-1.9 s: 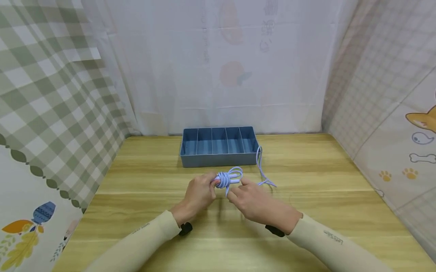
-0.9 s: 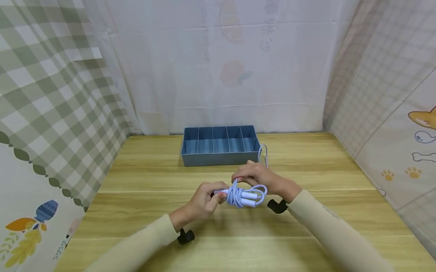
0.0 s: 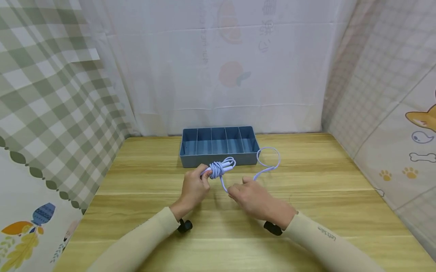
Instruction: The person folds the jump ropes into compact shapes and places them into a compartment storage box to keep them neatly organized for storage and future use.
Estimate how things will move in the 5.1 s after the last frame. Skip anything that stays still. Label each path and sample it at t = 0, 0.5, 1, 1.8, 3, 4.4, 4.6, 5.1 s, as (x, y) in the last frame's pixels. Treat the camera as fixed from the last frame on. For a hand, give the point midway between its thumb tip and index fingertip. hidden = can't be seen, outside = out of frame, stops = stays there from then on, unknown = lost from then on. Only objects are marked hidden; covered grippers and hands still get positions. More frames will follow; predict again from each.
light purple jump rope: (217, 169) (223, 183) (232, 205) (224, 171) (228, 195) (229, 182) (227, 178) (219, 174)
left hand: (214, 173) (220, 186) (230, 204) (222, 176) (227, 196) (226, 185) (224, 181) (217, 177)
right hand: (235, 197) (239, 197) (241, 189) (242, 192) (242, 192) (240, 187) (236, 188) (237, 198)

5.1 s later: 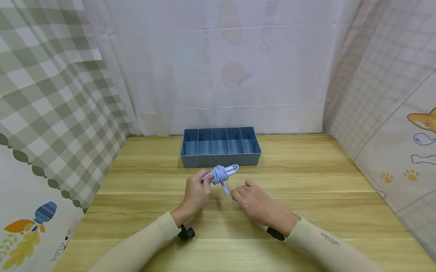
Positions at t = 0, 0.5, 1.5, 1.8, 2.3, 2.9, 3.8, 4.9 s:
light purple jump rope: (219, 175) (229, 198) (232, 220) (232, 217) (234, 217) (223, 185) (209, 168) (212, 171)
left hand: (217, 177) (227, 197) (229, 218) (229, 216) (231, 215) (220, 188) (206, 175) (209, 177)
right hand: (238, 199) (241, 196) (259, 200) (260, 206) (245, 190) (235, 186) (226, 188) (232, 172)

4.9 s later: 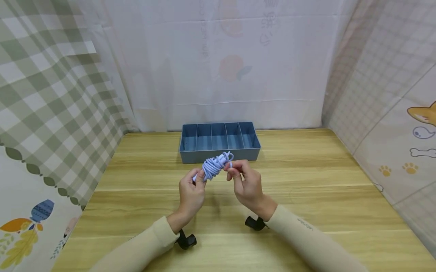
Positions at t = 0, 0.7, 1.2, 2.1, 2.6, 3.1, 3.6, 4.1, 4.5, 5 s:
light purple jump rope: (213, 167) (211, 169) (212, 172) (213, 175) (212, 176) (213, 180) (213, 173) (209, 168) stops
left hand: (209, 173) (207, 175) (207, 175) (208, 180) (207, 181) (208, 182) (207, 178) (205, 175) stops
right hand: (233, 168) (236, 161) (236, 163) (235, 165) (237, 171) (235, 172) (235, 168) (222, 173) (214, 183) (211, 188)

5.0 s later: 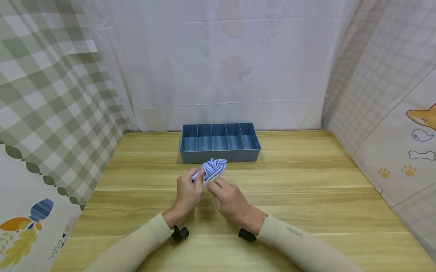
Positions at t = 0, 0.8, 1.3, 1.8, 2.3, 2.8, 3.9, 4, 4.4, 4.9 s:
light purple jump rope: (211, 168) (209, 165) (203, 163) (207, 167) (207, 168) (206, 168) (205, 163) (205, 162) (203, 157) (202, 153)
left hand: (208, 175) (206, 172) (200, 170) (204, 173) (203, 176) (202, 177) (203, 173) (203, 172) (201, 168) (200, 162)
right hand: (211, 189) (214, 187) (232, 172) (241, 165) (244, 165) (254, 160) (264, 146) (264, 145) (265, 142) (264, 139)

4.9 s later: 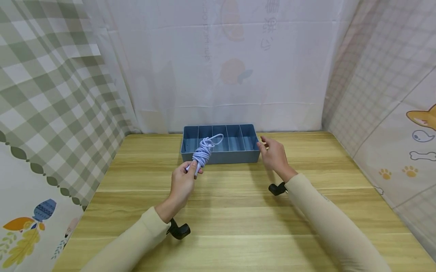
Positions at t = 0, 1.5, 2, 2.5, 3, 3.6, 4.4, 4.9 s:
light purple jump rope: (202, 154) (202, 145) (202, 138) (200, 132) (201, 133) (202, 136) (205, 138) (205, 141)
left hand: (201, 163) (204, 157) (204, 149) (203, 142) (202, 141) (203, 143) (206, 145) (206, 147)

